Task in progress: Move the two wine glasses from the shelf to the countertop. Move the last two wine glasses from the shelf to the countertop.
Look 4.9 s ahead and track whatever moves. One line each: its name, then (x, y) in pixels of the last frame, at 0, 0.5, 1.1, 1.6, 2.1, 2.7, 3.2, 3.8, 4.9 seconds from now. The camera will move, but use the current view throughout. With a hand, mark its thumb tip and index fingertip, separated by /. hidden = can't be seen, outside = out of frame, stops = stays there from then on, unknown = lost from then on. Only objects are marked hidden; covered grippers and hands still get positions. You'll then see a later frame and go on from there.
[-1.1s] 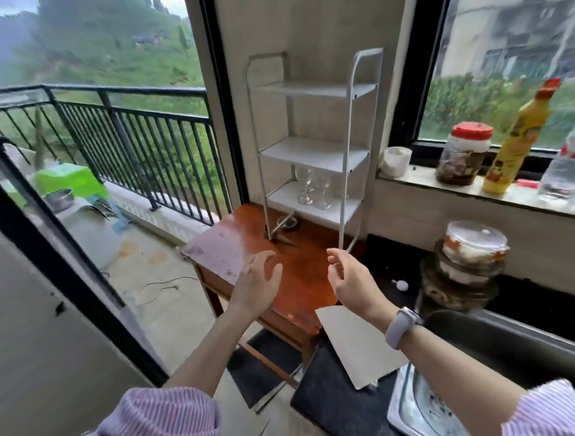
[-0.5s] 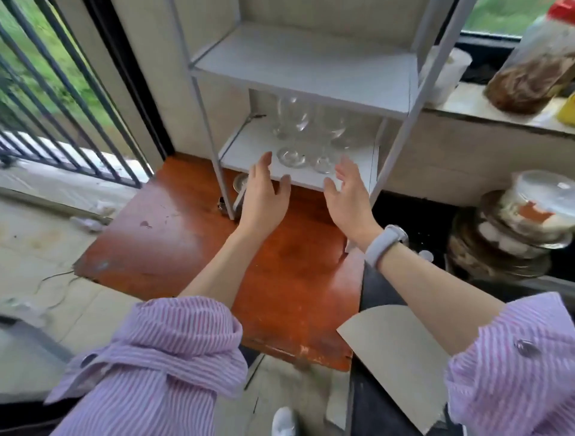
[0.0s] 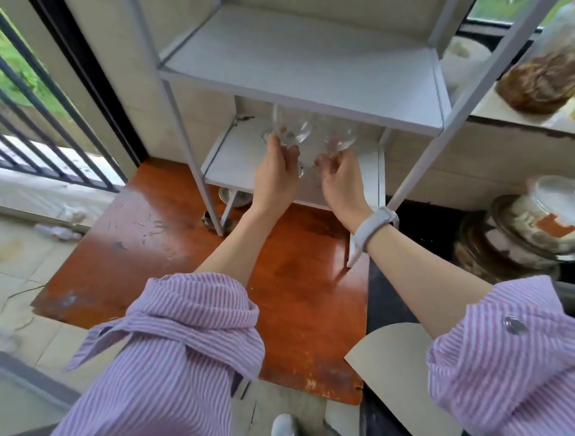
clear wine glass: (292, 131) (273, 195) outside hidden hidden hidden hidden hidden hidden
clear wine glass: (337, 138) (351, 201) outside hidden hidden hidden hidden hidden hidden
left hand: (292, 146)/(287, 136) (285, 212)/(285, 217) outside unknown
right hand: (321, 151)/(324, 151) (324, 211)/(323, 219) outside unknown

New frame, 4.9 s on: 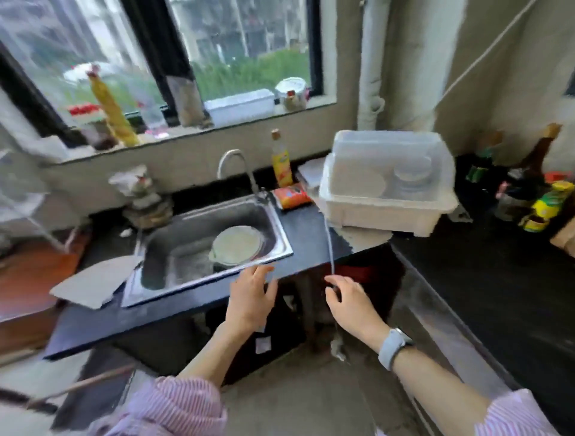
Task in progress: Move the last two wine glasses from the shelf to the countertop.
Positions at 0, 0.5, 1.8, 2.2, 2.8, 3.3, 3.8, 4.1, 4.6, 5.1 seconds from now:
clear wine glass: hidden outside outside outside (11, 225) (185, 271) (465, 391) outside outside outside
clear wine glass: hidden outside hidden outside outside (106, 305) outside outside outside outside
left hand: (271, 279)/(267, 267) outside outside outside (13, 232)/(11, 228) (177, 290)/(179, 284) (460, 420)/(447, 399) outside outside outside
right hand: (323, 287)/(321, 274) (47, 307)/(48, 301) outside/(5, 192) outside (38, 243)/(42, 239) (187, 326)/(201, 329) outside outside outside outside

